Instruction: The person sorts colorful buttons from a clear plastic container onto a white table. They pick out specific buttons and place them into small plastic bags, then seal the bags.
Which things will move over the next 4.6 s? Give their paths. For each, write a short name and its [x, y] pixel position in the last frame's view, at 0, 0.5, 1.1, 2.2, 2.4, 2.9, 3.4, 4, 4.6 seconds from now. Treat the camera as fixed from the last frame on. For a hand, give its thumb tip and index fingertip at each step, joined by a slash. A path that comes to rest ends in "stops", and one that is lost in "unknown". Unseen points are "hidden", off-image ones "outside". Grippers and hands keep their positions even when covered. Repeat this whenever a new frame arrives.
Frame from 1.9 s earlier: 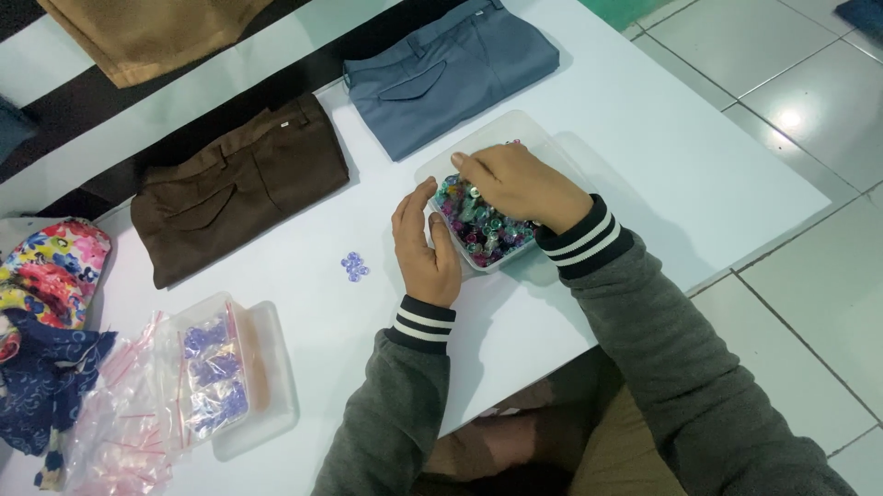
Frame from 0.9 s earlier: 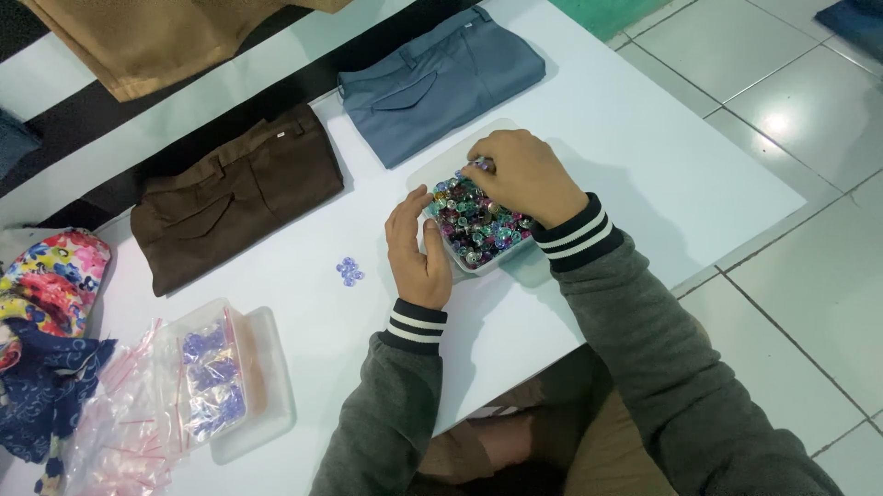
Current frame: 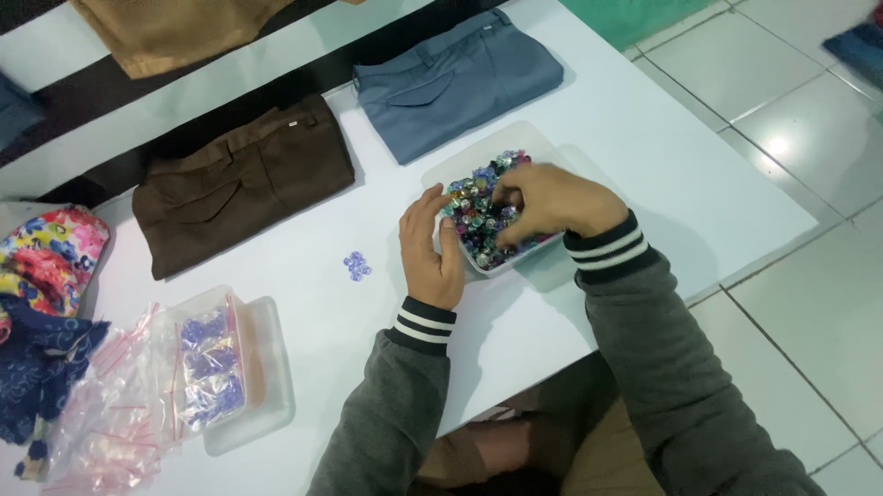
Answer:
left hand: [443, 217]/[452, 193] [443, 217]/[452, 194] [446, 216]/[456, 193] [477, 198]/[475, 188] [476, 199]/[475, 190] [474, 202]/[475, 193] [472, 202]/[476, 190] [459, 201]/[478, 184] [460, 201]/[479, 186]
right hand: [502, 240]/[503, 205] [493, 171]/[488, 152] [498, 172]/[493, 158] [502, 192]/[494, 179] [509, 172]/[501, 171] [512, 177]/[505, 176] [503, 174]/[496, 173] [509, 193]/[495, 178] [505, 179]/[491, 161]

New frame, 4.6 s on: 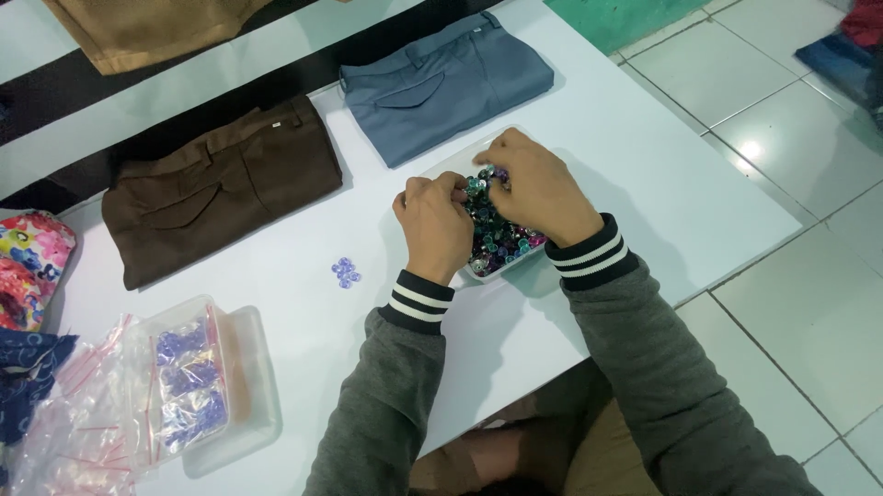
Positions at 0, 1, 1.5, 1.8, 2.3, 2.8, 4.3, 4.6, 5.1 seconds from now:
single lavender button: hidden hidden [489, 182] [490, 184] [473, 182] [444, 183] [348, 282] [348, 281] hidden
left hand: [449, 205]/[468, 189] [455, 200]/[467, 186] [463, 195]/[467, 187] [477, 188]/[472, 190] [469, 186]/[465, 184] [445, 185]/[444, 170] [354, 290]/[346, 282] [347, 291]/[340, 280] [335, 293]/[333, 274]
right hand: [494, 182]/[480, 164] [497, 182]/[489, 170] [491, 189]/[485, 176] [490, 189]/[478, 183] [482, 191]/[471, 175] [484, 139]/[485, 148] [361, 283]/[354, 274] [364, 275]/[354, 268] [364, 275]/[347, 265]

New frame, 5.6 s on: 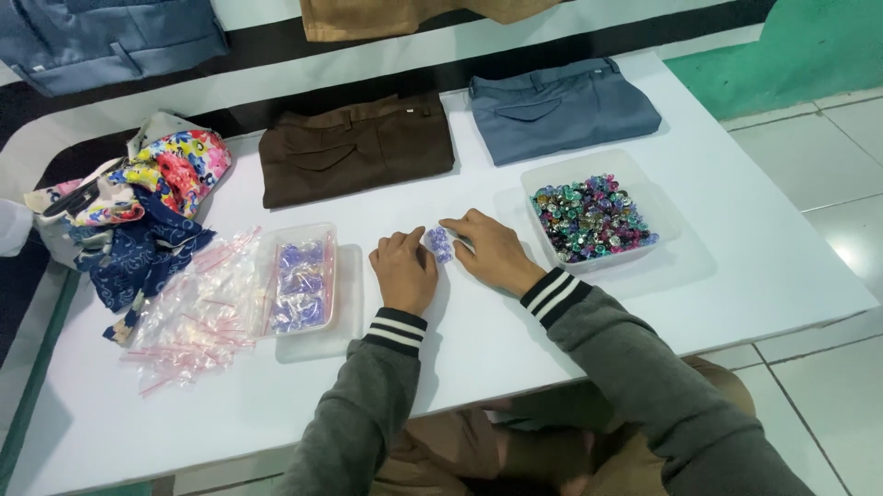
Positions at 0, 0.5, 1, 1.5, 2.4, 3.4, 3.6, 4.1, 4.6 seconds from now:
left hand: [422, 251]/[421, 232] [421, 252]/[422, 239] [429, 263]/[426, 245] [440, 284]/[428, 257] [434, 285]/[422, 264] [413, 236]/[418, 222] [407, 233]/[416, 216] [424, 246]/[426, 223] [430, 243]/[424, 258]
right hand: [459, 242]/[443, 225] [470, 243]/[461, 227] [480, 256]/[472, 248] [486, 275]/[477, 266] [494, 291]/[485, 281] [464, 245]/[469, 230] [461, 235]/[465, 233] [461, 236]/[453, 234] [429, 243]/[456, 261]

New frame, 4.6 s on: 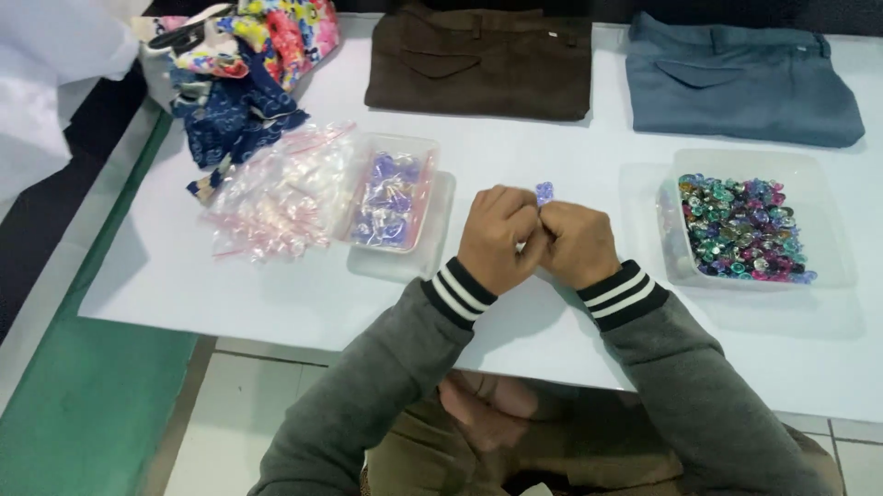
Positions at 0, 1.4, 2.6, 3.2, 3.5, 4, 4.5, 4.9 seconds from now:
small clear zip bag: hidden [306, 146] [530, 178] [557, 188] [555, 183] [558, 165] [564, 148] [527, 163]
left hand: [539, 219]/[527, 236] [303, 159]/[337, 146] [231, 176]/[242, 186] [551, 206]/[559, 182] [543, 185]/[556, 173] [529, 184]/[545, 156] [534, 184]/[545, 177] [545, 188]/[547, 194]
right hand: [531, 214]/[557, 244] [494, 232]/[514, 249] [545, 192]/[546, 210] [571, 164]/[565, 193] [565, 164]/[562, 178] [554, 174]/[549, 173] [546, 174]/[548, 167] [551, 175]/[542, 172]

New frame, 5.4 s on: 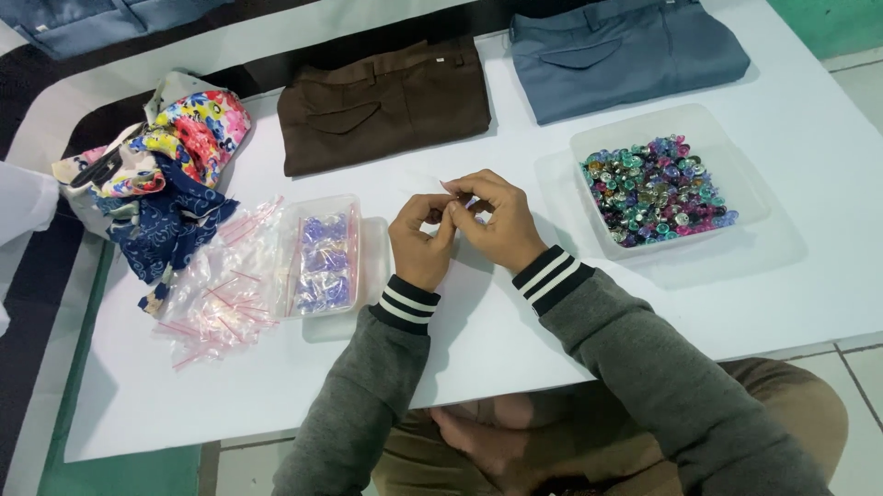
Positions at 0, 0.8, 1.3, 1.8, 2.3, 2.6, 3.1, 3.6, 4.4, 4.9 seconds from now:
small clear zip bag: [432, 186] [439, 193] [440, 186] [453, 197] [451, 197] [443, 196] [445, 197] [438, 195] stops
left hand: [453, 202]/[457, 203] [436, 206]/[437, 221] [437, 200]/[436, 215] [469, 220]/[440, 162] [475, 219]/[449, 176] [467, 209]/[438, 166] [465, 207]/[437, 166] [457, 197]/[430, 164] stops
right hand: [452, 202]/[446, 189] [455, 188]/[460, 188] [456, 208]/[441, 200] [466, 206]/[465, 219] [481, 195]/[467, 217] [481, 200]/[447, 195] [485, 212]/[439, 185] [500, 191]/[469, 175] [486, 194]/[473, 198] [444, 177]/[426, 166]

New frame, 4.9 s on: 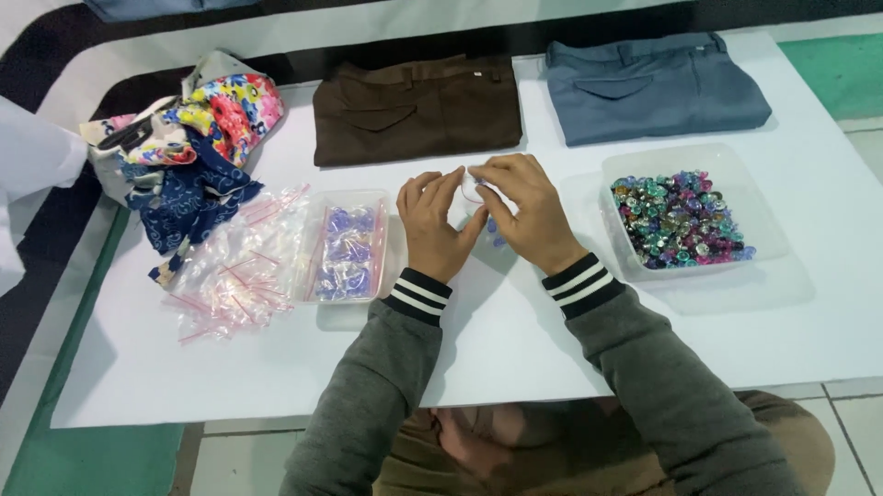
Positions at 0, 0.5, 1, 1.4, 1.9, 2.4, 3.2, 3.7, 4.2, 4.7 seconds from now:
small clear zip bag: [468, 197] [461, 195] [461, 196] [478, 202] [465, 196] [469, 204] [486, 207] [471, 198] [469, 200] [480, 207]
group of lavender buttons: [495, 231] [495, 231] [495, 231] [495, 231] [495, 231] [466, 214] [478, 218] [468, 211] [466, 212] [472, 220]
right hand: [481, 185]/[466, 171] [517, 216]/[488, 211] [508, 210]/[496, 207] [498, 188]/[482, 175] [508, 224]/[488, 212] [498, 238]/[495, 233] [514, 178]/[503, 170] [505, 228]/[500, 209] [511, 214]/[502, 211] [498, 190]/[481, 175]

